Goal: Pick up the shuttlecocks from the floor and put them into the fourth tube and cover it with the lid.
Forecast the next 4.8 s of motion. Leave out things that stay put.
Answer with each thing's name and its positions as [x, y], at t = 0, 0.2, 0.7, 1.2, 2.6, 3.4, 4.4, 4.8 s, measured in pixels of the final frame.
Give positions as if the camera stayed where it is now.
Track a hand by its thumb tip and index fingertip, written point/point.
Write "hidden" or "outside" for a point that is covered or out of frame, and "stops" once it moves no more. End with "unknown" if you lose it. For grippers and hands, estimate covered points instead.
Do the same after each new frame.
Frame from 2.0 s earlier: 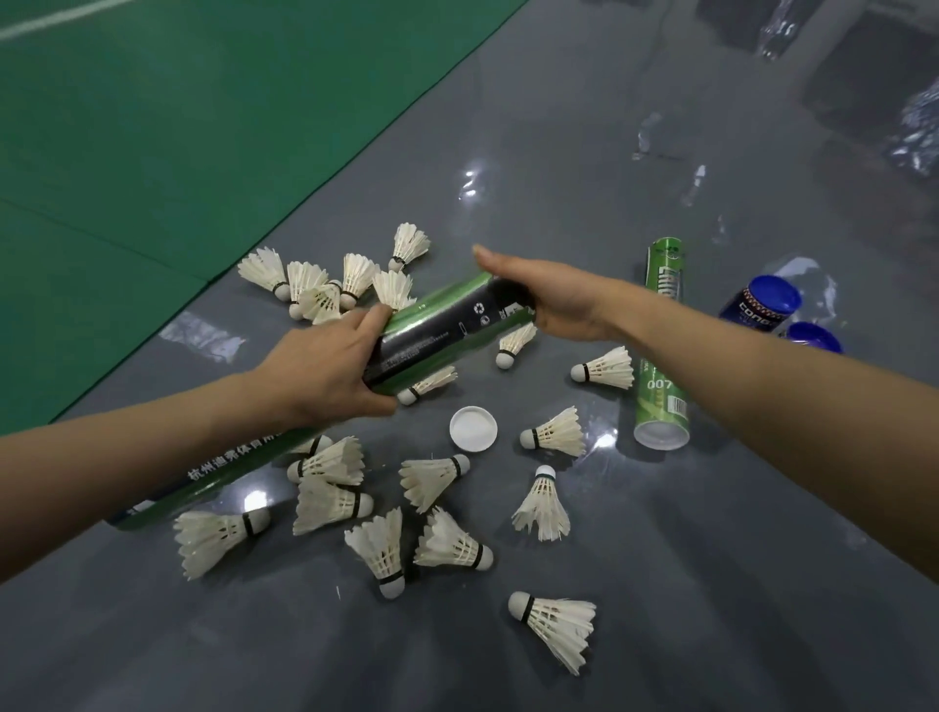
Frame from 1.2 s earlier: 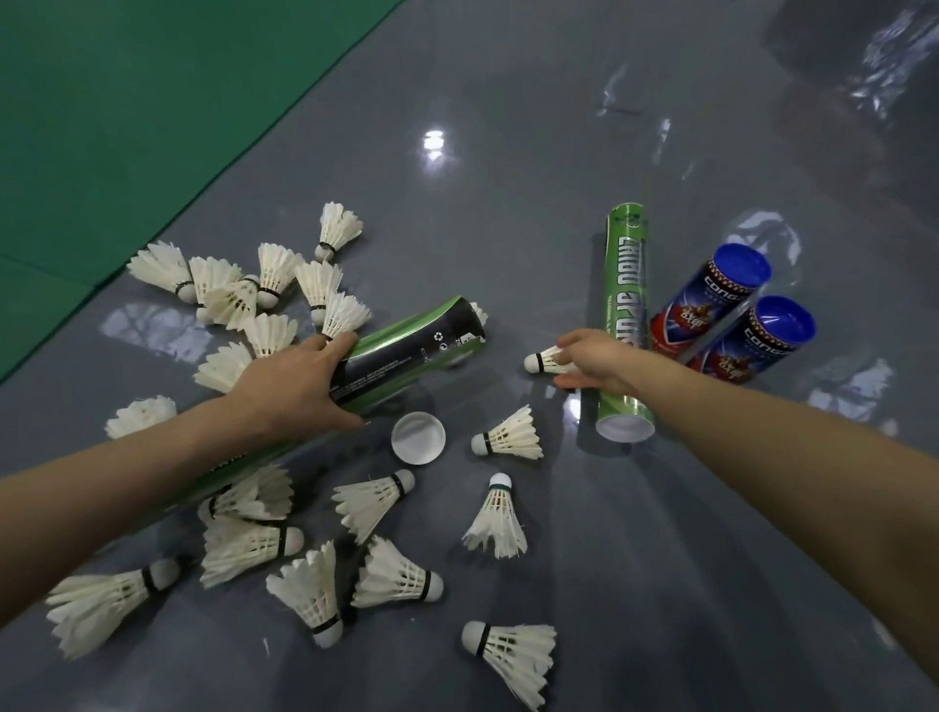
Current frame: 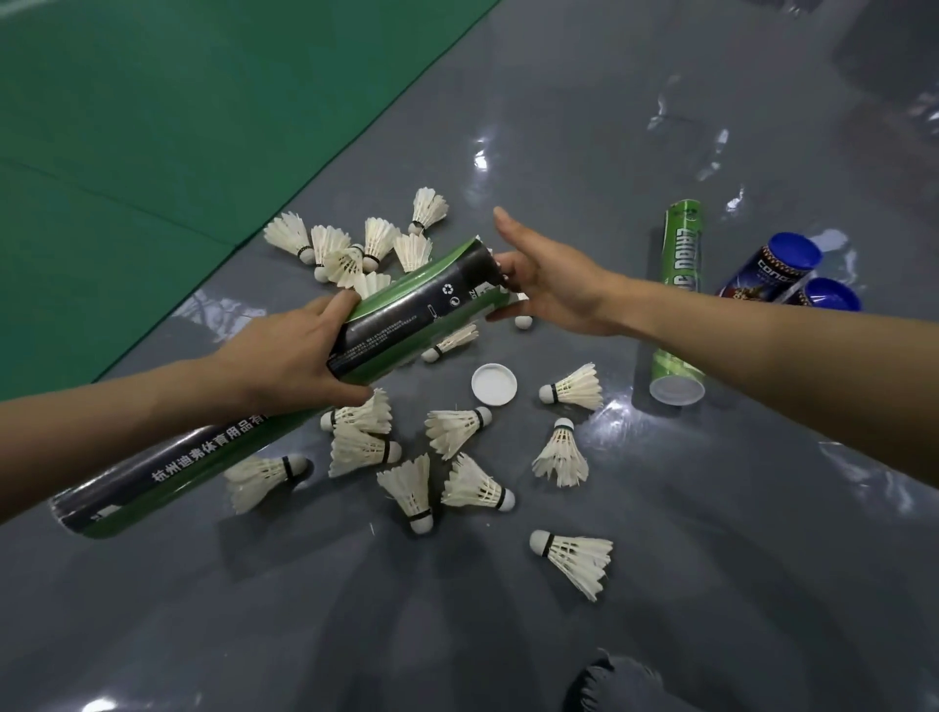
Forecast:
green and black shuttlecock tube: [286, 386] [293, 391] [269, 396] [260, 426] [293, 375] [600, 210] [641, 303] [630, 305]
white plastic lid: [493, 383] [493, 383] [493, 383] [485, 390] hidden hidden [644, 382] [621, 391]
left hand: [379, 392]/[364, 300] [384, 399]/[363, 301] [361, 386]/[344, 304] [342, 410]/[330, 330] [374, 360]/[352, 272] [610, 201]/[607, 201] [651, 307]/[654, 314] [641, 319]/[629, 317]
right hand: [495, 218]/[450, 283] [495, 209]/[441, 301] [474, 238]/[457, 272] [495, 402]/[463, 370] [441, 202]/[428, 190] [703, 232]/[683, 248] [642, 328]/[672, 302] [645, 328]/[649, 307]

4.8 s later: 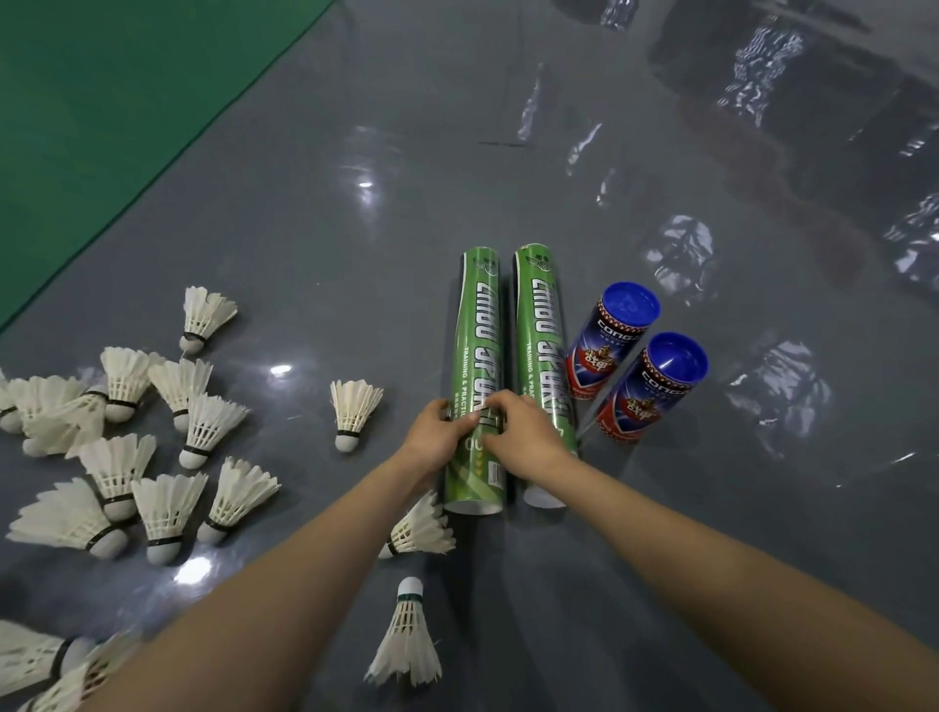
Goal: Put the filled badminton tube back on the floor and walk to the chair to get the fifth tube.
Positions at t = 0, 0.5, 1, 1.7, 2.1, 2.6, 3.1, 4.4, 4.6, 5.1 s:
green and black shuttlecock tube: [477, 379] [616, 262] stops
left hand: [478, 414]/[468, 408] [404, 308]/[396, 314] unknown
right hand: [481, 430]/[485, 396] [485, 339]/[500, 309] unknown

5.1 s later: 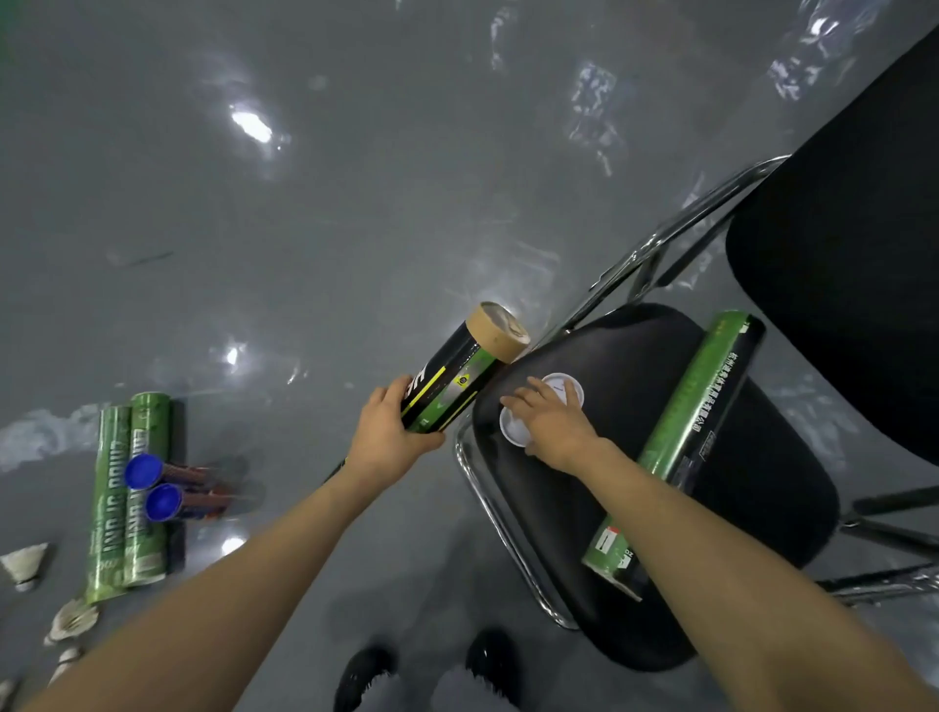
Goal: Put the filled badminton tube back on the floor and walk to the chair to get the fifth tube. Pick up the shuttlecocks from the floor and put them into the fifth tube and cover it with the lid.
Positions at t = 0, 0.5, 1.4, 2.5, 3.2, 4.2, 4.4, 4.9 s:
black tube with cardboard rims: [418, 404] [144, 504] outside outside outside outside outside outside
white plastic lid: [519, 423] [319, 306] outside outside outside stops
left hand: [442, 436]/[423, 383] [210, 503]/[169, 441] outside outside outside outside outside outside
right hand: [534, 441]/[504, 394] [299, 329]/[320, 272] outside outside outside outside outside outside

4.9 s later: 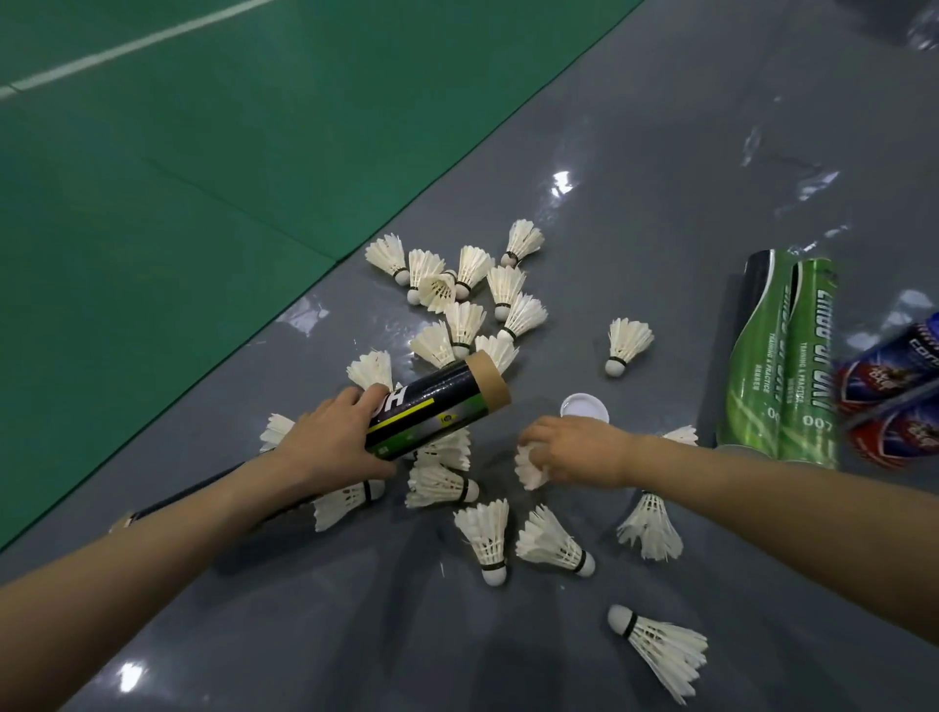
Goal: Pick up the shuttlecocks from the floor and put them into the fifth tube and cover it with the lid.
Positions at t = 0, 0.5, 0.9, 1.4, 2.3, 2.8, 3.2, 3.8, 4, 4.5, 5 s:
black tube with cardboard rims: [320, 452] [324, 428] [340, 398] [333, 380] [300, 404] [285, 383] [250, 397] [213, 483] [207, 484] [249, 470] [305, 436]
white feather shuttlecock: [534, 464] [526, 315] [477, 302] hidden hidden hidden hidden hidden hidden hidden hidden
white feather shuttlecock: [496, 354] [496, 354] [496, 354] [496, 354] [498, 343] [474, 269] hidden hidden hidden hidden hidden
white feather shuttlecock: [371, 373] [371, 373] [371, 373] [371, 373] [371, 373] [371, 373] [371, 373] [371, 373] [350, 378] [431, 383] [480, 263]
left hand: [398, 463]/[392, 391] [373, 439]/[363, 362] [395, 416]/[381, 342] [400, 381]/[386, 309] [382, 397]/[373, 333] [370, 384]/[350, 302] [339, 393]/[315, 308] [290, 442]/[252, 385] [280, 440]/[239, 384] [324, 435]/[290, 382] [370, 418]/[341, 347]
right hand: [543, 467]/[534, 458] [550, 308]/[545, 309] [506, 295]/[476, 317] [486, 262]/[479, 300] [496, 352]/[510, 352] [483, 261]/[469, 285] [400, 224]/[373, 315] [396, 390]/[387, 364] [355, 426]/[349, 345] [434, 391]/[443, 383] [513, 262]/[504, 269]

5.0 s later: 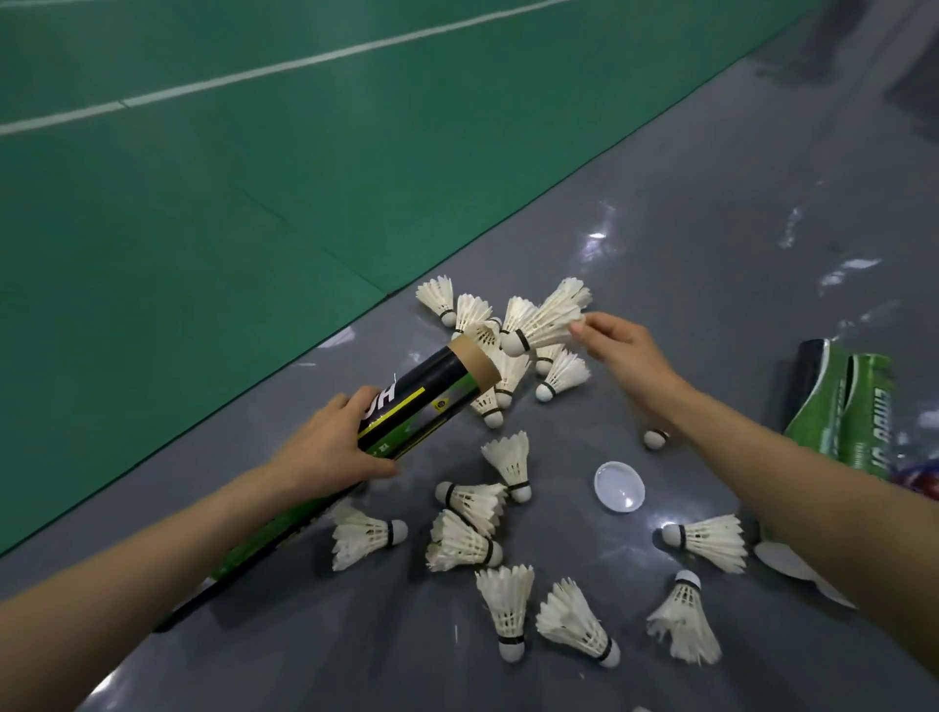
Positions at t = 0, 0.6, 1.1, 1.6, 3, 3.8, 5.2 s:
black tube with cardboard rims: [337, 471] [390, 427] [342, 435] [213, 462] [351, 425] [224, 469] [386, 425]
white feather shuttlecock: [367, 537] [367, 537] [367, 537] [367, 537] [367, 537] [367, 537] [578, 364]
left hand: [404, 462]/[385, 385] [442, 447]/[429, 360] [416, 448]/[413, 369] [272, 461]/[250, 389] [420, 450]/[413, 362] [284, 466]/[261, 396] [445, 457]/[444, 368]
right hand: [567, 325]/[558, 331] [551, 297]/[524, 369] [517, 307]/[470, 367] [384, 443]/[374, 420] [541, 297]/[481, 373] [350, 532]/[316, 489] [589, 296]/[537, 360]

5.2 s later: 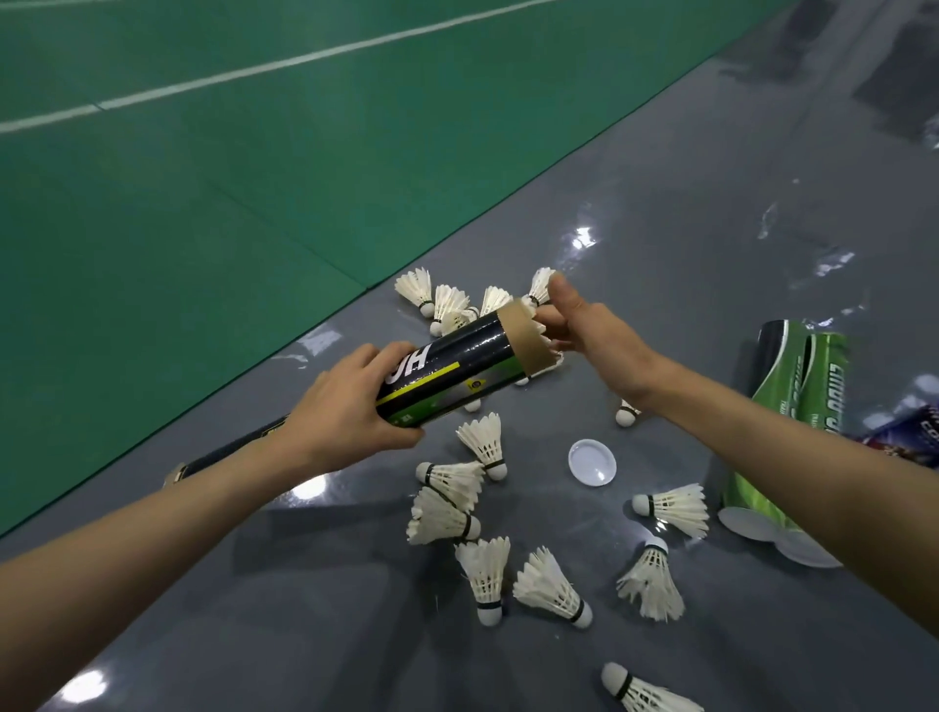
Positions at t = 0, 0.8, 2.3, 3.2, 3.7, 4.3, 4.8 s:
black tube with cardboard rims: [367, 401] [293, 446] [295, 438] [335, 423] [369, 355] [379, 358] [359, 355]
white feather shuttlecock: [452, 482] [452, 482] [452, 482] [530, 389] [532, 302] [503, 321] hidden
left hand: [423, 430]/[421, 346] [368, 447]/[357, 379] [374, 448]/[376, 370] [383, 443]/[381, 378] [390, 387]/[399, 323] [409, 385]/[407, 320] [398, 386]/[416, 314]
right hand: [546, 269]/[507, 336] [476, 439]/[470, 409] [476, 352]/[458, 374] [543, 390]/[539, 374] [554, 310]/[570, 277] [501, 342]/[488, 297] [499, 351]/[479, 346]

